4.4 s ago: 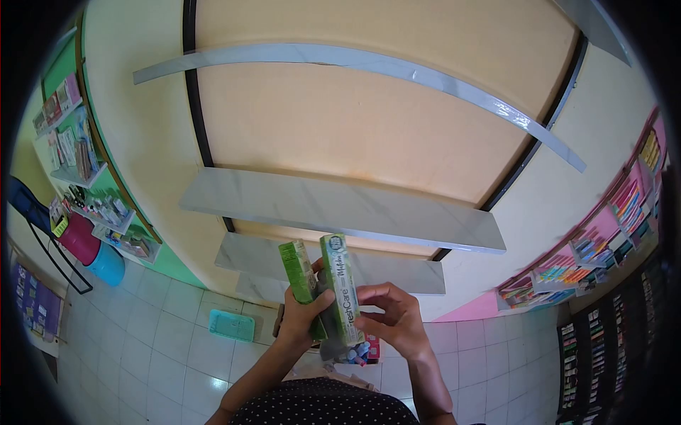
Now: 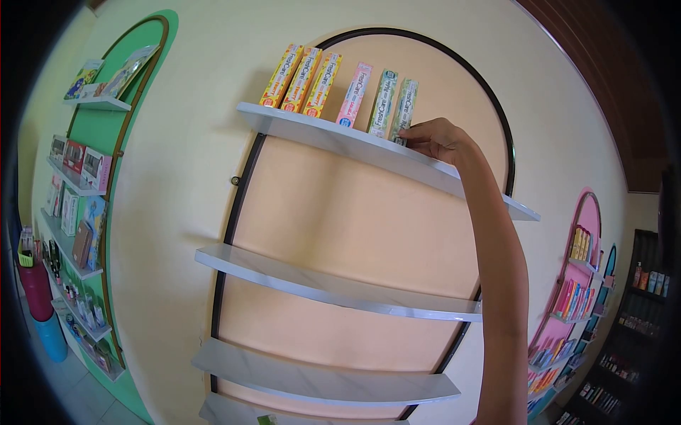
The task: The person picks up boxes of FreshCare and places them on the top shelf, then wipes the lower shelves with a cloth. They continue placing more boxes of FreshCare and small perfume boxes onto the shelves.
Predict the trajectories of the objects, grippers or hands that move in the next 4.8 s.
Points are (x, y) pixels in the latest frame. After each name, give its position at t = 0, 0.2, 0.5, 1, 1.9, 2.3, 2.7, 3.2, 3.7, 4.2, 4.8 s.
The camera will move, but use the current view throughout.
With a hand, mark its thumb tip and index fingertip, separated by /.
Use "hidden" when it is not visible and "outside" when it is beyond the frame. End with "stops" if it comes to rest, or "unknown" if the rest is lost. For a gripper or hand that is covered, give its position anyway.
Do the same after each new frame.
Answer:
pale green FreshCare box: hidden (267, 422) outside outside outside outside outside outside (396, 414) (390, 407) (383, 408)

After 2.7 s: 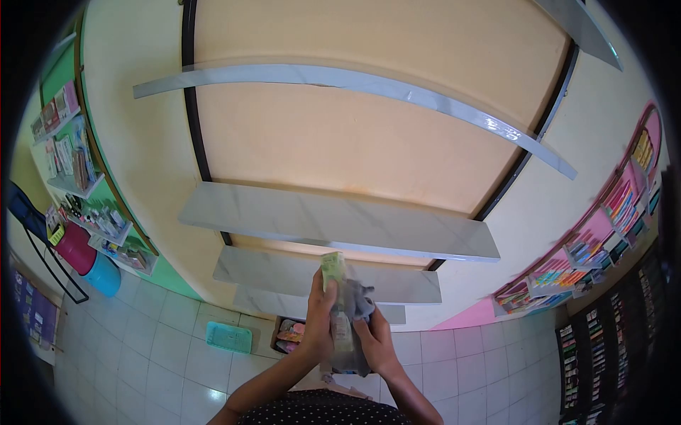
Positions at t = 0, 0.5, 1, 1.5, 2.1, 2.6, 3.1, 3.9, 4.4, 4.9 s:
pale green FreshCare box: (337, 300) (341, 305) (415, 281) (410, 268) (380, 285) (321, 315) hidden hidden hidden hidden
gray cloth: (356, 324) (361, 302) (351, 340) (354, 344) (291, 328) (276, 322) hidden hidden hidden hidden
left hand: (332, 280)/(335, 264) (317, 282)/(318, 262) (352, 300)/(351, 280) (359, 311)/(339, 274) (300, 302)/(269, 246) (278, 307)/(259, 258) (292, 309)/(280, 276) (291, 308)/(285, 281) (287, 307)/(285, 281) (302, 308)/(298, 285)
right hand: (356, 315)/(353, 306) (362, 337)/(363, 319) (438, 266)/(431, 254) (374, 302)/(392, 263) (405, 303)/(453, 196) (376, 334)/(355, 297) unknown

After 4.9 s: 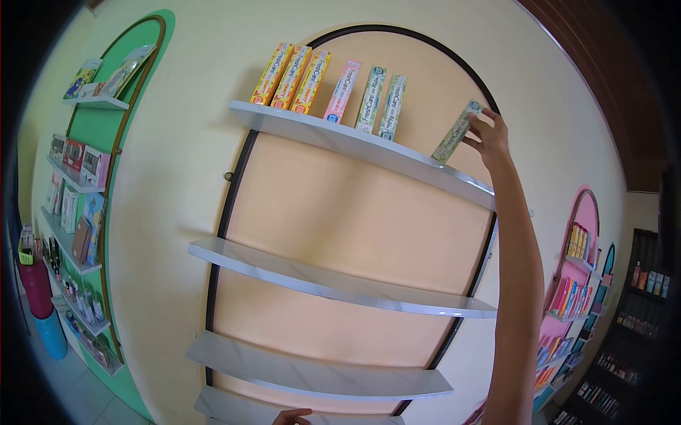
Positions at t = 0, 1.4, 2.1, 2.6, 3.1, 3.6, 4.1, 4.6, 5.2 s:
pale green FreshCare box: (456, 133) (417, 116) (413, 114) (413, 114) (413, 116) (413, 116) hidden hidden hidden
left hand: (313, 424)/(309, 411) (307, 423)/(304, 411) (306, 424)/(302, 411) outside/(301, 412) outside/(299, 412) outside/(296, 415) outside outside outside
right hand: (470, 113)/(482, 112) (416, 135)/(417, 130) (413, 132)/(409, 133) (414, 132)/(410, 135) (436, 129)/(433, 133) outside/(342, 406) outside unknown

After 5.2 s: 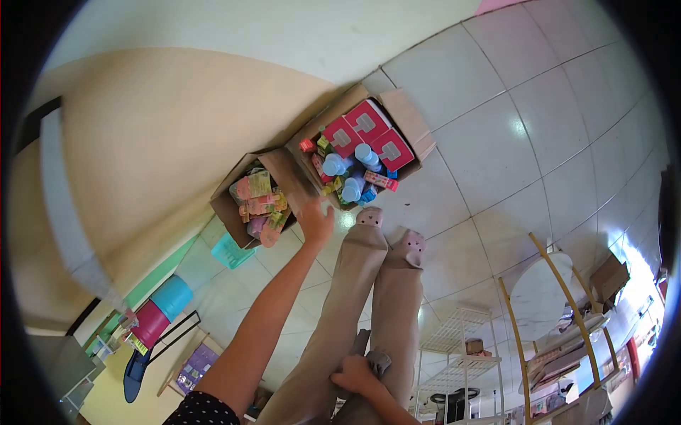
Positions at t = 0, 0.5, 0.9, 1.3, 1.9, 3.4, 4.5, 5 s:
red FreshCare box: (306, 146) (306, 146) (307, 146) (308, 143) (266, 220) hidden hidden hidden
left hand: (331, 207)/(326, 198) (322, 170)/(315, 162) (316, 157)/(299, 141) (309, 148)/(302, 130) (218, 224)/(203, 200) unknown

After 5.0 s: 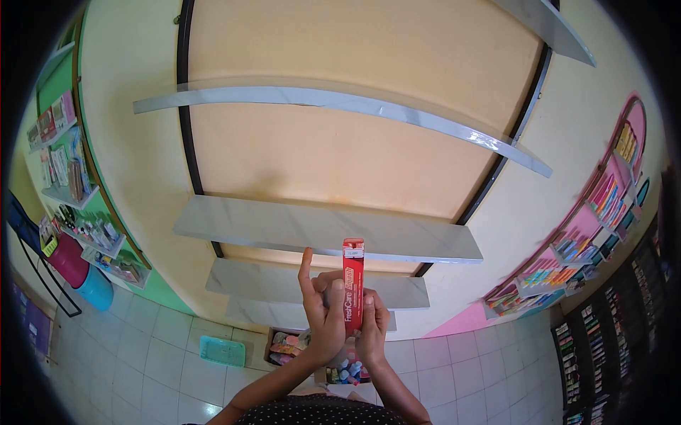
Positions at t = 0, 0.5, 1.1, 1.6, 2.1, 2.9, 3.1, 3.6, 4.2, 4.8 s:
gray cloth: (334, 303) (329, 328) (310, 329) (297, 324) (300, 325) (301, 330) (304, 348) (368, 388) (360, 404) (330, 374)
red FreshCare box: (353, 287) (399, 257) hidden hidden hidden hidden hidden hidden hidden hidden
left hand: (334, 282)/(309, 254) (324, 292)/(307, 264) (316, 308)/(298, 280) (312, 310)/(294, 282) (311, 309)/(294, 281) (309, 310)/(291, 282) (300, 315)/(287, 288) (372, 373)/(373, 368) (357, 380)/(354, 379) (341, 357)/(341, 352)
right hand: (371, 297)/(352, 293) (387, 294)/(393, 262) unknown

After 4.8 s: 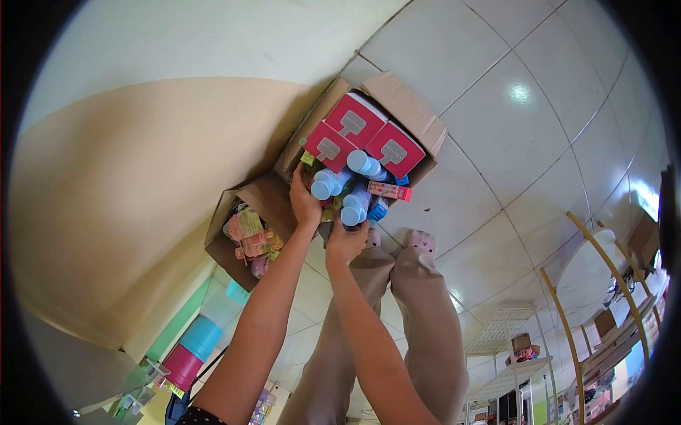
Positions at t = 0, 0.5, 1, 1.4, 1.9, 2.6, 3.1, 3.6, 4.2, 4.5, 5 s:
gray cloth: (330, 234) (342, 264) outside hidden hidden hidden hidden hidden hidden hidden hidden
small yellow-green box: (308, 159) (288, 183) outside hidden hidden hidden hidden hidden hidden hidden hidden
small green and yellow box: (330, 211) (349, 233) outside hidden hidden hidden hidden hidden hidden hidden hidden
left hand: (314, 175)/(303, 163) (297, 180)/(284, 169) outside/(365, 402) unknown
right hand: (338, 215)/(360, 218) (349, 243)/(359, 238) outside/(397, 424) unknown

